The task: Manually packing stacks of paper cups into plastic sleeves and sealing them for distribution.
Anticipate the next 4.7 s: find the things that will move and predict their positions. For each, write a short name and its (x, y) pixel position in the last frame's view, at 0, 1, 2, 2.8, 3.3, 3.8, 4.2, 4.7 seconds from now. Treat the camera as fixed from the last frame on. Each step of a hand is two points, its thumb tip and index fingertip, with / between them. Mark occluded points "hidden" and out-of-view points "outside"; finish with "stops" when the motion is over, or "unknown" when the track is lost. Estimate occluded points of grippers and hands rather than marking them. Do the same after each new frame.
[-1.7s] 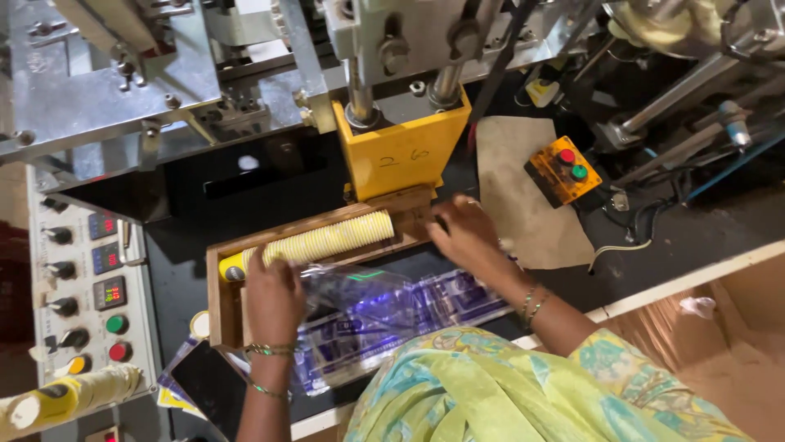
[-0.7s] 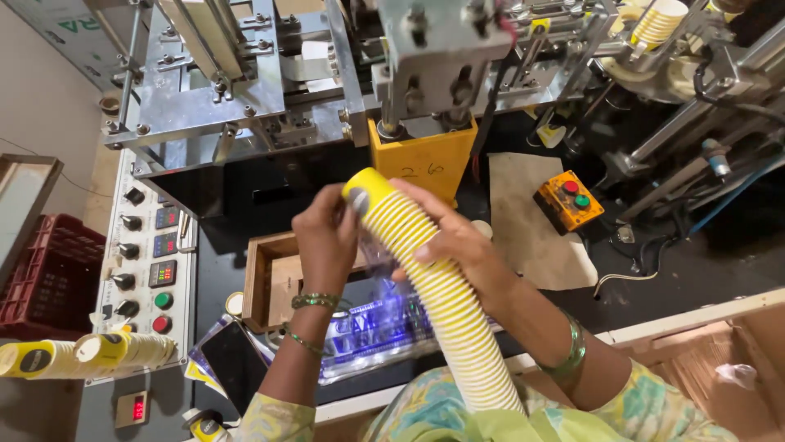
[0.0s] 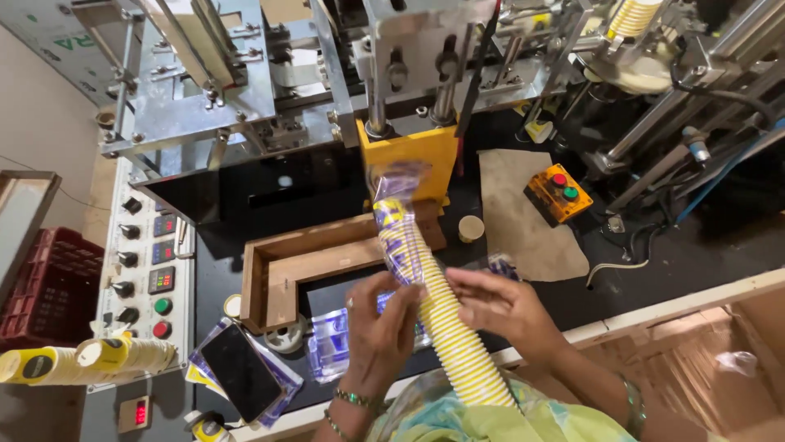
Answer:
long stack of yellow paper cups: (439, 307) (374, 255) (573, 346) (467, 318) (445, 319) (434, 338) (441, 334) (444, 328)
purple printed plastic sleeve: (400, 227) (379, 257) (594, 355) (464, 311) (444, 312) (433, 331) (439, 329) (445, 318)
left hand: (417, 297)/(415, 286) (450, 346)/(446, 324) (414, 280)/(421, 272) (441, 288)/(436, 281) (437, 274)/(430, 263) (420, 267)/(408, 256) (430, 283)/(428, 274) (443, 289)/(447, 280)
right hand: (467, 310)/(452, 272) (452, 287)/(461, 272) (448, 281)/(439, 276) (456, 270)/(448, 251) (449, 270)/(448, 247) (447, 269)/(440, 253) (437, 266)/(433, 262) (455, 247)/(458, 243)

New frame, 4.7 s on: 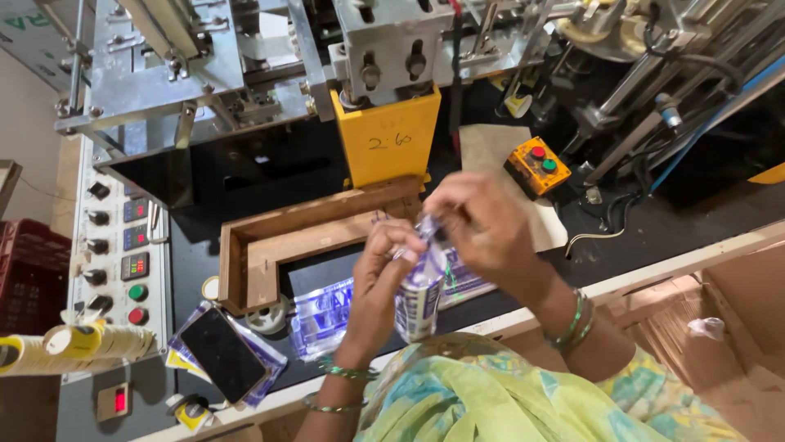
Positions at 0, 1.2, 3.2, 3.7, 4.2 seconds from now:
long stack of yellow paper cups: (418, 298) outside hidden hidden hidden
purple printed plastic sleeve: (420, 289) outside hidden hidden hidden
single yellow paper cup: hidden (253, 259) (262, 217) stops
left hand: (417, 260)/(421, 251) outside unknown
right hand: (428, 216)/(431, 212) (274, 266)/(260, 262) outside outside outside

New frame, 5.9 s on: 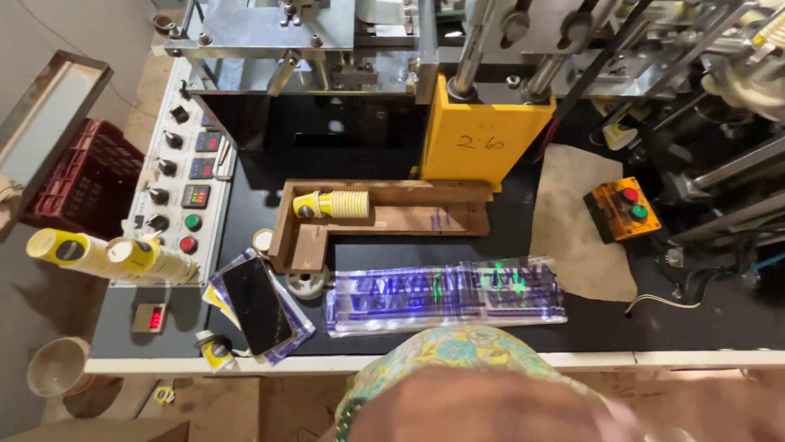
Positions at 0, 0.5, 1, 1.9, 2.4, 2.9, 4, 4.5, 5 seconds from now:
purple printed plastic sleeve: (444, 295) (444, 295) (444, 295) (446, 281) (445, 266) (449, 275) (442, 294) (453, 294) (452, 298)

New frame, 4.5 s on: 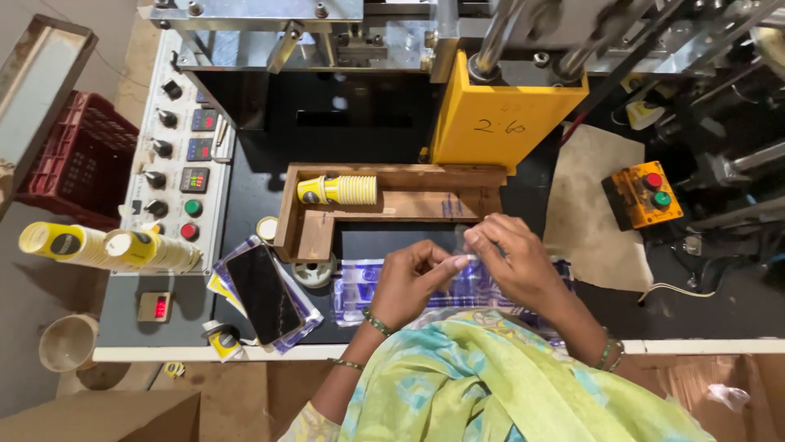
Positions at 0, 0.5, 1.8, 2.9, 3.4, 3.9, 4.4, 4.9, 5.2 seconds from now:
short stack of yellow paper cups: outside outside outside outside outside outside (383, 175) (379, 187) (374, 186)
purple printed plastic sleeve: (464, 264) (463, 268) (461, 258) (445, 268) (452, 266) (436, 266) (429, 275) stops
left hand: (463, 262)/(450, 274) (462, 264)/(456, 271) (462, 236)/(453, 239) (388, 219)/(388, 221) (409, 237)/(411, 241) (396, 241)/(397, 242) (398, 251)/(401, 253) stops
right hand: (474, 237)/(477, 242) (470, 236)/(470, 237) (474, 252)/(475, 256) outside outside outside (407, 185)/(401, 185) (398, 199)/(387, 202) (387, 210)/(380, 206)

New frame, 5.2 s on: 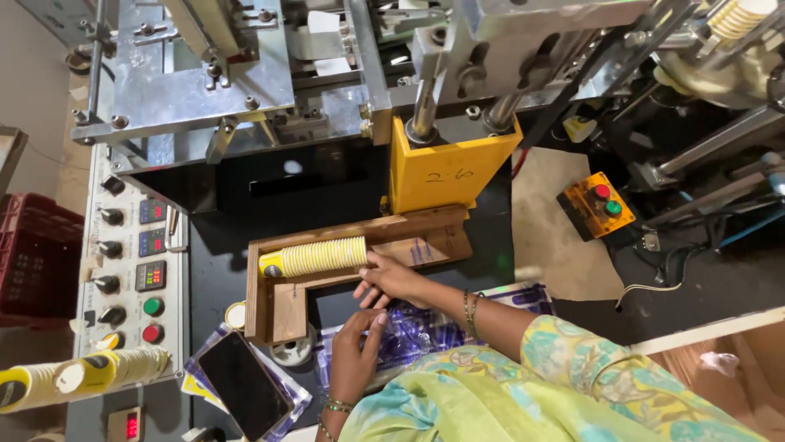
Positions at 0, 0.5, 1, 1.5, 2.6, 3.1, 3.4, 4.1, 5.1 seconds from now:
purple printed plastic sleeve: (417, 334) (433, 325) stops
left hand: (382, 318)/(383, 316) (368, 313)/(368, 322) (370, 316)/(366, 324) (376, 316)/(369, 313) stops
right hand: (362, 270)/(354, 266) (487, 288)/(487, 283) (493, 294)/(497, 291) (491, 295)/(489, 277) (497, 297)/(499, 284) stops

